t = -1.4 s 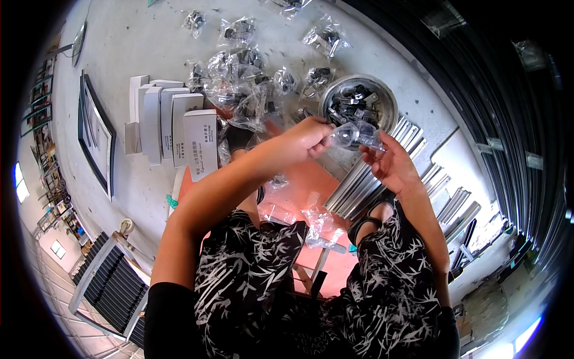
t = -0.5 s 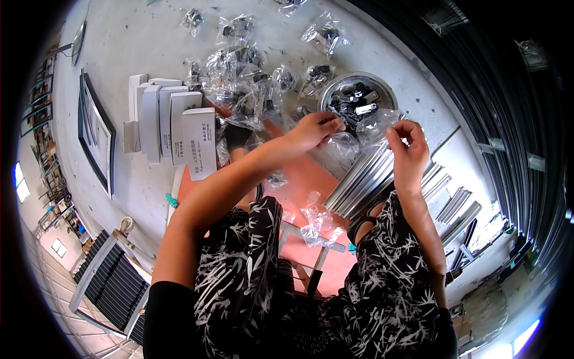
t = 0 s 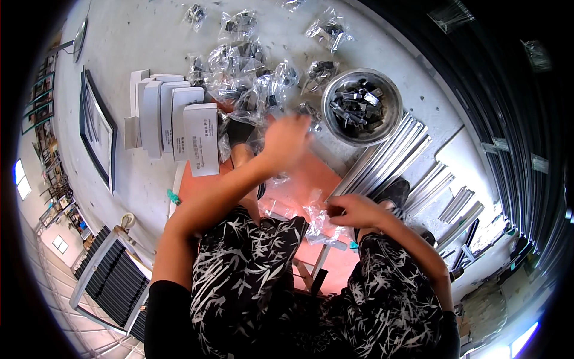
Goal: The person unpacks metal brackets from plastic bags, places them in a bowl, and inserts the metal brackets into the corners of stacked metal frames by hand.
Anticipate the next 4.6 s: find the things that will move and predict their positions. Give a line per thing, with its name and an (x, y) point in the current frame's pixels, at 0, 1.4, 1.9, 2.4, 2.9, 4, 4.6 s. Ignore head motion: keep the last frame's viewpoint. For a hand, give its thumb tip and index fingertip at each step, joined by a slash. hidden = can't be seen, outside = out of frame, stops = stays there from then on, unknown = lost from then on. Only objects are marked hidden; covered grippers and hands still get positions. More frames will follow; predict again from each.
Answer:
clear plastic bag of brackets: (307, 115) (322, 172) (340, 133) (354, 118) (358, 134) hidden hidden
left hand: (309, 142)/(305, 130) (329, 153)/(329, 152) (335, 107)/(336, 112) (339, 121)/(340, 126) (344, 118)/(336, 121) (317, 162)/(317, 143) (301, 145)/(297, 139)
right hand: (333, 222)/(332, 212) (329, 166)/(338, 169) (403, 135)/(399, 155) (393, 120)/(390, 135) (398, 122)/(394, 139) (353, 52)/(352, 49) (372, 40)/(367, 33)

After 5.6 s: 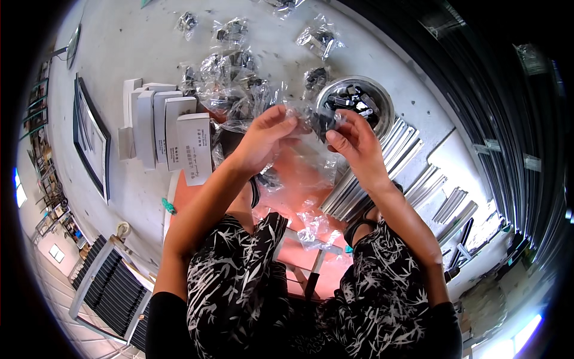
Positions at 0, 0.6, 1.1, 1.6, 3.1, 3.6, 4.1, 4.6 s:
clear plastic bag of brackets: (316, 122) (317, 143) (315, 171) (321, 160) hidden hidden hidden hidden
clear plastic bag of brackets: (315, 80) (315, 80) (315, 80) (315, 80) (315, 79) (318, 124) (325, 154) (327, 168)
left hand: (291, 118)/(298, 112) (307, 137)/(310, 124) (320, 156)/(320, 153) (342, 122)/(333, 132) (312, 79)/(307, 66) (311, 127)/(314, 106) (323, 147)/(329, 134) (328, 154)/(327, 153)
right hand: (329, 137)/(335, 119) (331, 148)/(336, 139) (321, 170)/(333, 168) (333, 165)/(343, 170) (328, 183)/(330, 173) (331, 140)/(337, 128) (334, 151)/(334, 151) (334, 157)/(338, 159)

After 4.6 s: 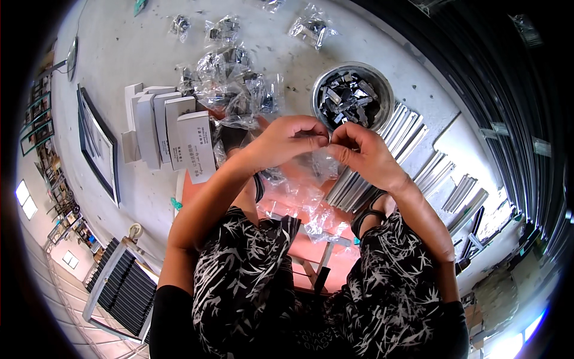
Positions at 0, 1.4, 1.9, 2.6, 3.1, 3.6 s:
clear plastic bag of brackets: (323, 158) (342, 112) (342, 113) hidden hidden hidden
bunch of empty clear plastic bags: hidden hidden hidden (270, 147) (287, 172) (281, 187)
left hand: (325, 144)/(325, 143) (334, 120)/(324, 99) (328, 119)/(326, 92) (251, 119)/(254, 112) (292, 155)/(299, 149) (278, 162)/(284, 145)
right hand: (331, 147)/(337, 148) (381, 118)/(383, 134) (379, 120)/(381, 136) (335, 169)/(337, 151) (308, 165)/(307, 157) (311, 184)/(308, 181)

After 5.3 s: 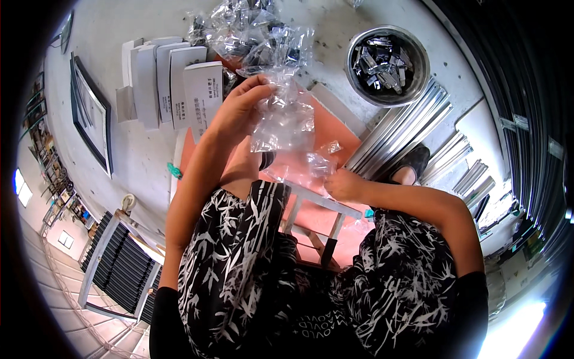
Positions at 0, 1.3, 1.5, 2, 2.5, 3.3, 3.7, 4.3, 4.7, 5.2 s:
clear plastic bag of brackets: hidden hidden hidden hidden (285, 105) (311, 103) (353, 117) (378, 128) (391, 89) (395, 102)
bunch of empty clear plastic bags: (283, 118) (298, 81) (292, 85) (304, 87) (323, 171) (328, 166) stops
left hand: (273, 88)/(279, 83) (259, 82)/(294, 72) (257, 83)/(289, 72) (266, 81)/(299, 72) (311, 174)/(325, 173) (297, 111)/(310, 89) (349, 107)/(349, 102) (383, 98)/(387, 103) (372, 67)/(374, 75) (387, 80)/(378, 86)
right hand: (334, 186)/(334, 182) (335, 196)/(335, 192) (330, 198)/(329, 193) (325, 189)/(324, 185) (353, 135)/(352, 134) (344, 123)/(346, 110) (362, 109)/(366, 106) (399, 106)/(414, 120) (446, 98)/(439, 112) (428, 98)/(423, 112)

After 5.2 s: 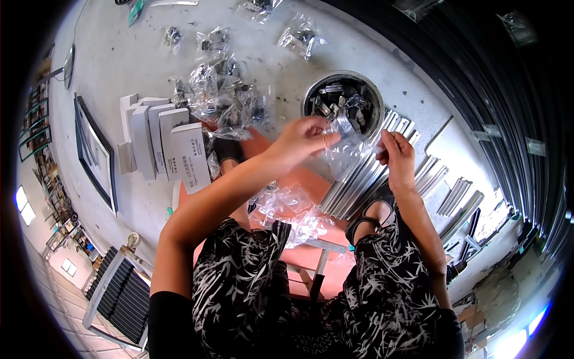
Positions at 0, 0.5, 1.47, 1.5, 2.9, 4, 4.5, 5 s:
clear plastic bag of brackets: (231, 121) (231, 121) (231, 121) (231, 121) (231, 121) (315, 184) (342, 128) (338, 144)
left hand: (333, 127)/(331, 132) (261, 180)/(266, 168) (313, 168)/(308, 170) (315, 166)/(311, 170) (283, 189)/(283, 182) (326, 156)/(327, 161) (328, 114)/(329, 118) (333, 142)/(332, 138)
right hand: (385, 132)/(381, 147) (319, 209)/(323, 199) (316, 177)/(323, 184) (317, 176)/(327, 183) (338, 206)/(340, 201) (330, 163)/(346, 169) (394, 120)/(396, 141) (384, 125)/(386, 143)

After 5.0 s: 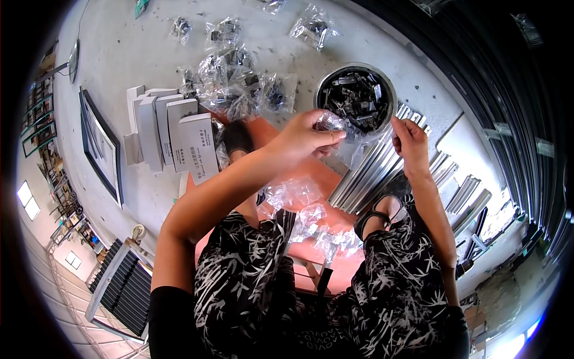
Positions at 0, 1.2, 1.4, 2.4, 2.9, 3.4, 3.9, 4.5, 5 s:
clear plastic bag of brackets: (278, 92) (314, 141) (326, 169) (338, 156) (355, 125) (346, 136) hidden hidden hidden
clear plastic bag of brackets: hidden (242, 104) (242, 104) (242, 104) (242, 104) (242, 104) (229, 105) (313, 165) (323, 181)
left hand: (344, 134)/(342, 130) (304, 137)/(305, 135) (311, 162)/(310, 159) (344, 121)/(346, 130) (341, 109)/(335, 119) (329, 142)/(330, 135) (238, 103)/(233, 93) (306, 148)/(306, 141) (336, 157)/(335, 163)
right hand: (393, 119)/(395, 137) (328, 149)/(328, 127) (338, 163)/(339, 161) (369, 144)/(384, 159) (398, 125)/(395, 138) (391, 135)/(390, 146) (338, 189)/(344, 184) (321, 154)/(325, 142) (336, 166)/(348, 173)

